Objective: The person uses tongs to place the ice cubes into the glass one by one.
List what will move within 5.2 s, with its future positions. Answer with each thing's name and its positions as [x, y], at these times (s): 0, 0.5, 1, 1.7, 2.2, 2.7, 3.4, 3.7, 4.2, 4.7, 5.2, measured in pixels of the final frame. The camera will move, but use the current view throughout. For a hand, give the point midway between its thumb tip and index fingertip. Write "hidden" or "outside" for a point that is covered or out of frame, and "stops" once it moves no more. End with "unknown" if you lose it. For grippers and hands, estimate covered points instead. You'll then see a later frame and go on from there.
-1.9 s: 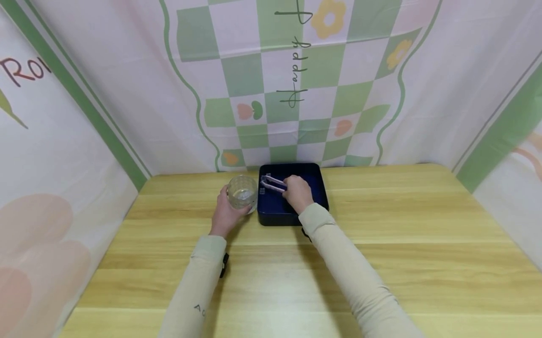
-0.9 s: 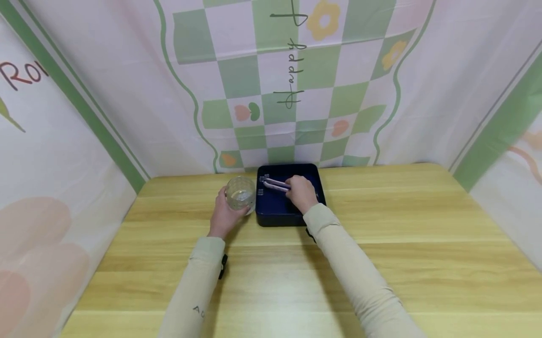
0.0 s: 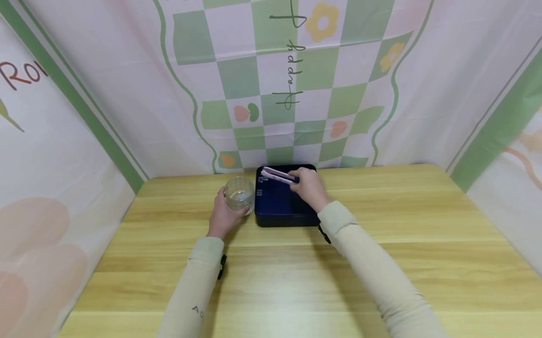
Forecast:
pink and dark tongs: [279, 176] [268, 179] [261, 189] [263, 186] [276, 175] [283, 184] [275, 191] [274, 192] [274, 194] [279, 188] [282, 180]
clear ice cube: [264, 172] [250, 174] [243, 186] hidden hidden hidden hidden hidden hidden hidden hidden
clear ice cube: [259, 192] [259, 192] [259, 192] [259, 192] [259, 192] [259, 192] [259, 192] [259, 192] [260, 192] [264, 186] [265, 176]
right hand: [302, 179] [289, 182] [282, 190] [284, 188] [296, 178] [303, 185] [294, 192] [293, 192] [295, 194] [301, 189] [304, 182]

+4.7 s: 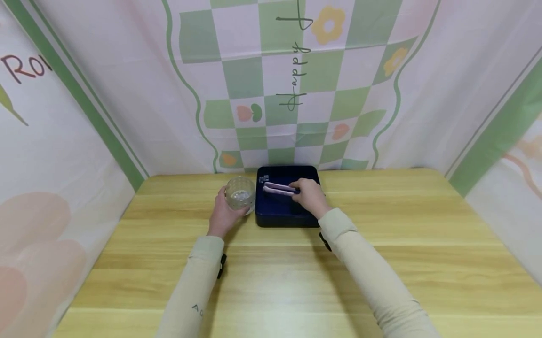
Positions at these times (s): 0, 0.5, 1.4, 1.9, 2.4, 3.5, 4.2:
pink and dark tongs: [280, 189] [284, 181] [269, 181] [263, 189] [262, 190] [271, 176] [279, 179]
clear ice cube: [265, 187] [267, 177] [249, 177] [243, 187] [243, 188] hidden hidden
right hand: [302, 190] [306, 183] [290, 183] [283, 191] [282, 191] [291, 179] [299, 181]

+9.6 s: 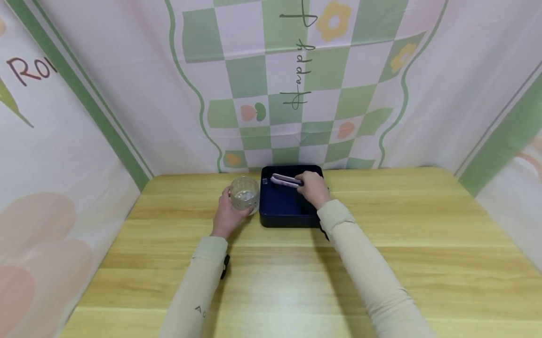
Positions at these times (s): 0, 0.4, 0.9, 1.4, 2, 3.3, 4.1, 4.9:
pink and dark tongs: [287, 181] [285, 177] [280, 177] [268, 186] [267, 190] [281, 173] [282, 180] [278, 182]
clear ice cube: [274, 177] [271, 173] [262, 172] [249, 182] [248, 188] hidden hidden hidden
right hand: [308, 183] [307, 179] [301, 180] [289, 188] [287, 192] [302, 176] [303, 182] [300, 183]

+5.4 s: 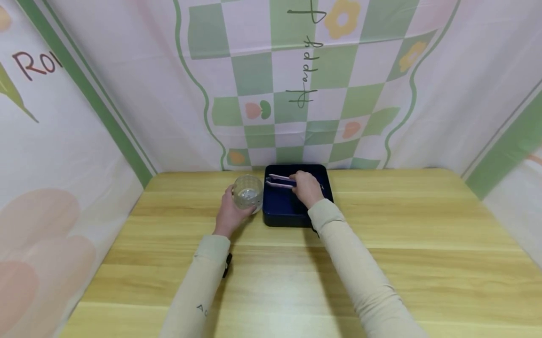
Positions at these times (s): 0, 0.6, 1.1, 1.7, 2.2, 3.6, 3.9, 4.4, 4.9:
pink and dark tongs: [281, 181] [281, 182] [281, 185] [286, 183] [292, 177] [269, 188] [269, 187] [271, 187] [287, 172]
clear ice cube: [268, 179] [268, 180] [268, 183] [272, 181] [276, 174] [250, 185] [250, 186] hidden hidden
right hand: [303, 183] [303, 183] [302, 185] [308, 184] [314, 179] [290, 189] [290, 189] [293, 188] [309, 176]

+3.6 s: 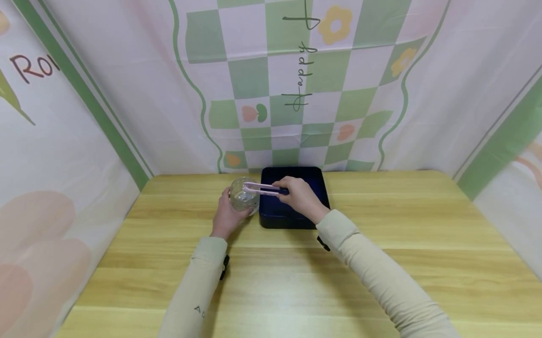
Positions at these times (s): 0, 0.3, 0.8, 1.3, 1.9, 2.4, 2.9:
pink and dark tongs: [265, 190] [265, 189] [268, 188] [283, 174] [313, 164] [348, 161] [375, 184]
right hand: [286, 191] [286, 191] [289, 190] [304, 178] [335, 172] [369, 171] [394, 191]

